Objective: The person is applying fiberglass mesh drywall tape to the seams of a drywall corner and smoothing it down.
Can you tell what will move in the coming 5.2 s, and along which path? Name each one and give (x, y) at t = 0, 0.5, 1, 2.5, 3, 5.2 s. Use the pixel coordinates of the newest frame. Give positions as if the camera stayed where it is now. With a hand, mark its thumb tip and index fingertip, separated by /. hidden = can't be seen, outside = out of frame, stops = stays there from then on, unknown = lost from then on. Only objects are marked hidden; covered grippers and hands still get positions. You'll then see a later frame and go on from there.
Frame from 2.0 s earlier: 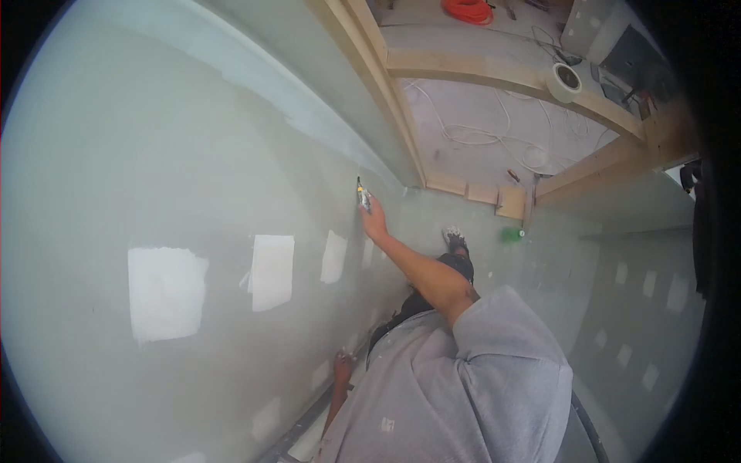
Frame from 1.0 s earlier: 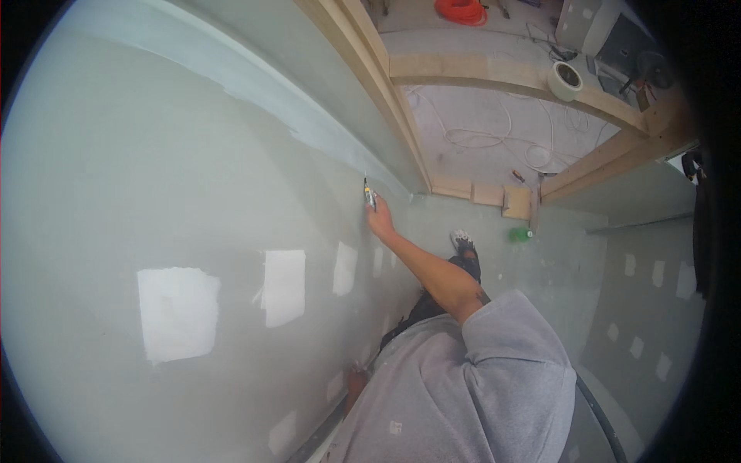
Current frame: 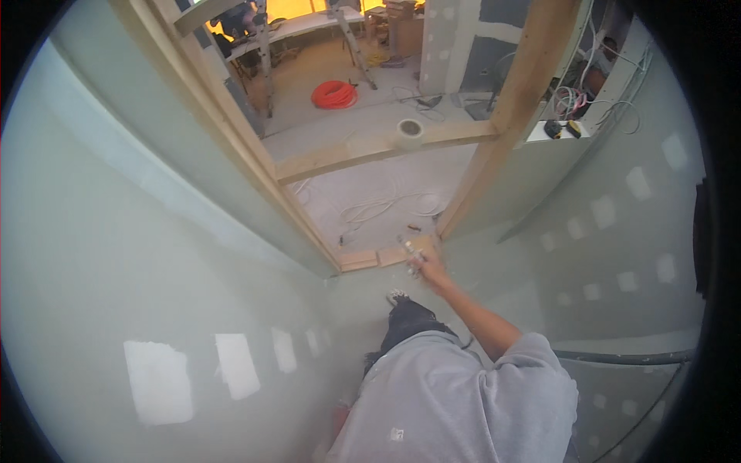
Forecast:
yellow and silver utility knife: (410, 248) (467, 132) (461, 148) (472, 132) stops
roll of white mesh drywall tape: (410, 133) (410, 133) (410, 133) (428, 139) (399, 181) (405, 253)
left hand: (346, 399)/(341, 396) (351, 221)/(335, 205) (366, 177)/(355, 146) (399, 138)/(389, 131) (352, 171)/(339, 165) unknown
right hand: (410, 258)/(409, 258) (473, 136)/(473, 132) (465, 154)/(466, 156) (432, 153)/(423, 130) (399, 193)/(390, 175) (411, 279)/(403, 269)

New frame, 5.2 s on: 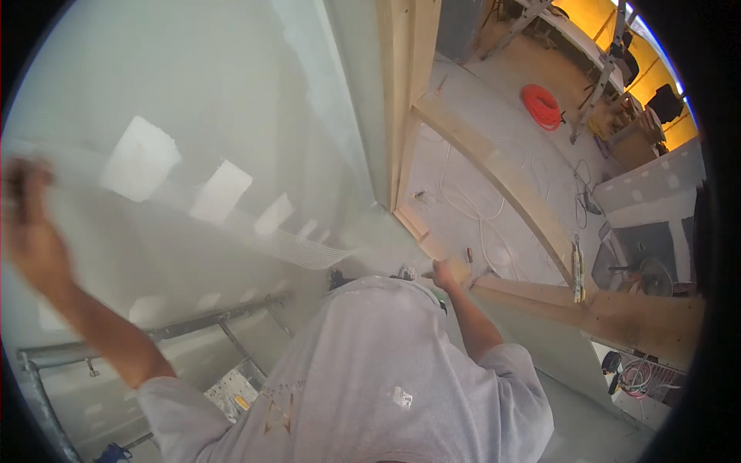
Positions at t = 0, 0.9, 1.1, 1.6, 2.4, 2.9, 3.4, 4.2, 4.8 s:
roll of white mesh drywall tape: (428, 273) (430, 234) (407, 228) (421, 156) (585, 113) (631, 148) (363, 102) hidden hidden
left hand: (33, 175)/(31, 162) (301, 274)/(298, 264) (337, 239)/(332, 209) (344, 180)/(337, 174) (332, 185)/(329, 183) (321, 199)/(328, 182) (378, 160)/(364, 68) unknown
right hand: (425, 276)/(430, 263) (434, 249)/(431, 223) (416, 245)/(407, 208) (445, 163)/(413, 129) (610, 156)/(592, 35) (647, 171)/(668, 120) (392, 169)/(359, 137) outside outside

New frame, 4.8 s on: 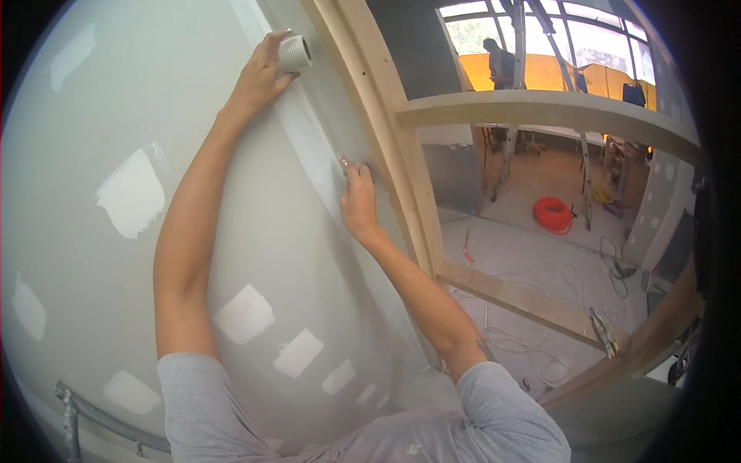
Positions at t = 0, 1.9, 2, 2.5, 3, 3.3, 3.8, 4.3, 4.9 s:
roll of white mesh drywall tape: (292, 53) hidden hidden hidden (94, 428) (375, 442) (434, 439) outside (404, 404)
right hand: (353, 185)/(343, 156) (383, 245)/(374, 230) (390, 272)/(386, 259) (412, 370)/(412, 361) (461, 393)/(461, 392) (449, 389)/(445, 387) (447, 398)/(441, 393) (436, 434)/(428, 420) (418, 380)/(414, 376)

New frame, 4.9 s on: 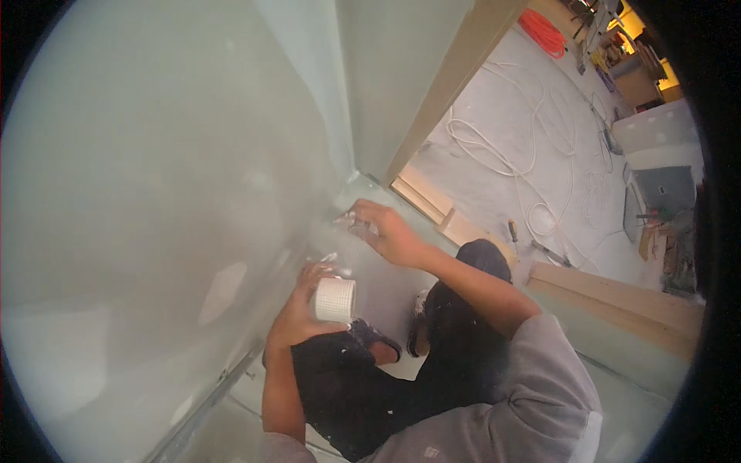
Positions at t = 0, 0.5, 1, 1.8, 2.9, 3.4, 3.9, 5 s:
roll of white mesh drywall tape: (333, 300) (275, 299) (228, 177) (232, 141) (246, 118) (297, 146) (278, 140) (240, 131)
left hand: (344, 324)/(330, 274) (270, 319)/(291, 282) (233, 239)/(261, 179) (240, 196)/(221, 102) (264, 193)/(232, 60) (316, 198)/(298, 74) (312, 197)/(266, 63) (256, 178)/(240, 69)
right hand: (357, 229)/(346, 218) (346, 219)/(341, 212) (352, 202)/(356, 199) (345, 185)/(348, 183) (355, 163)/(363, 162) (357, 162)/(361, 162) (341, 168)/(346, 166) (321, 183)/(335, 168)

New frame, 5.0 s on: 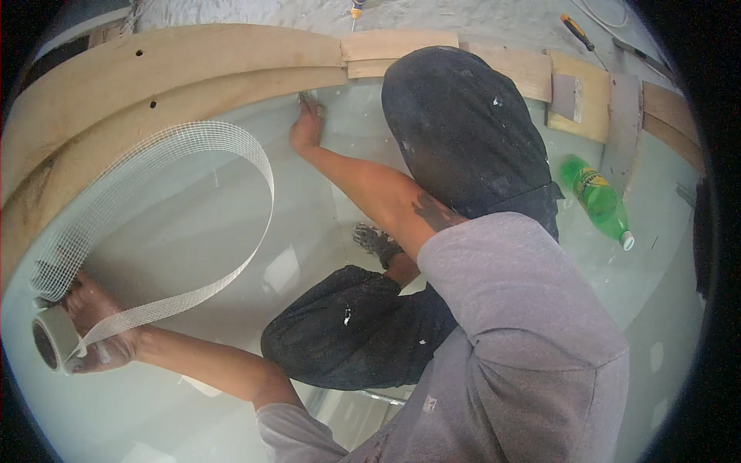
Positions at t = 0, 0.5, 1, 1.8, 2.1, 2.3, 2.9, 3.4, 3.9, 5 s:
roll of white mesh drywall tape: (56, 339) (50, 334) (52, 337) (55, 326) (57, 316) (62, 329) (62, 383) (65, 379) (37, 328) (25, 300)
left hand: (68, 368)/(35, 305) (59, 358)/(26, 289) (64, 362)/(31, 289) (67, 354)/(35, 276) (73, 348)/(39, 274) (77, 365)/(47, 299) (67, 396)/(74, 361) (72, 396)/(81, 356) (52, 371)/(44, 288) (30, 334)/(21, 255)
right hand: (300, 119)/(303, 92) (297, 116)/(299, 90) (304, 94)/(326, 80) (310, 93)/(319, 80) (315, 83)/(328, 72) (317, 83)/(332, 70) (298, 94)/(314, 75) (302, 84)/(304, 73) (318, 81)/(328, 73) (295, 80)/(330, 66)

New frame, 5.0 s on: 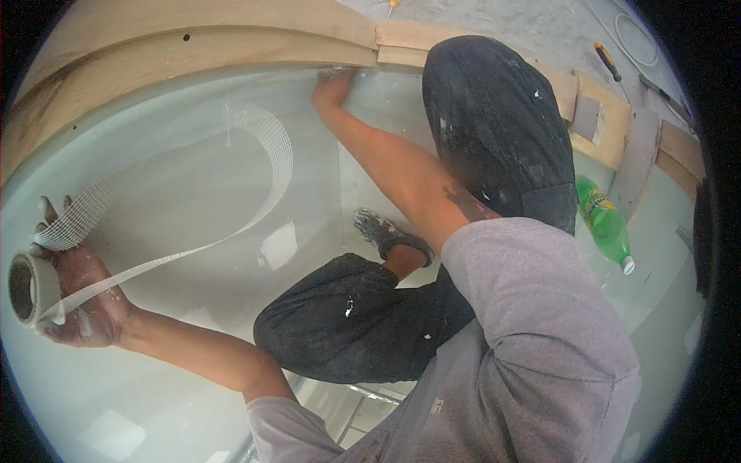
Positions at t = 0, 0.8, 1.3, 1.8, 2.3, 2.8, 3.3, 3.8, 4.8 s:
roll of white mesh drywall tape: (34, 288) (39, 382) (45, 398) (56, 393) (73, 407) (68, 431) (62, 428) (50, 414) hidden
left hand: (41, 324)/(29, 241) (88, 423)/(18, 325) (83, 445)/(26, 353) (88, 431)/(38, 358) (87, 422)/(69, 363) (99, 460)/(62, 410) (76, 445)/(56, 418) (64, 435)/(33, 382) (37, 394)/(15, 336)
right hand: (317, 70)/(353, 58) (326, 81)/(341, 60) (322, 77)/(341, 61) (330, 83)/(333, 66) (339, 79)/(333, 67) (331, 105)/(324, 100) (329, 116)/(317, 120) (330, 95)/(322, 94) (333, 85)/(329, 77)

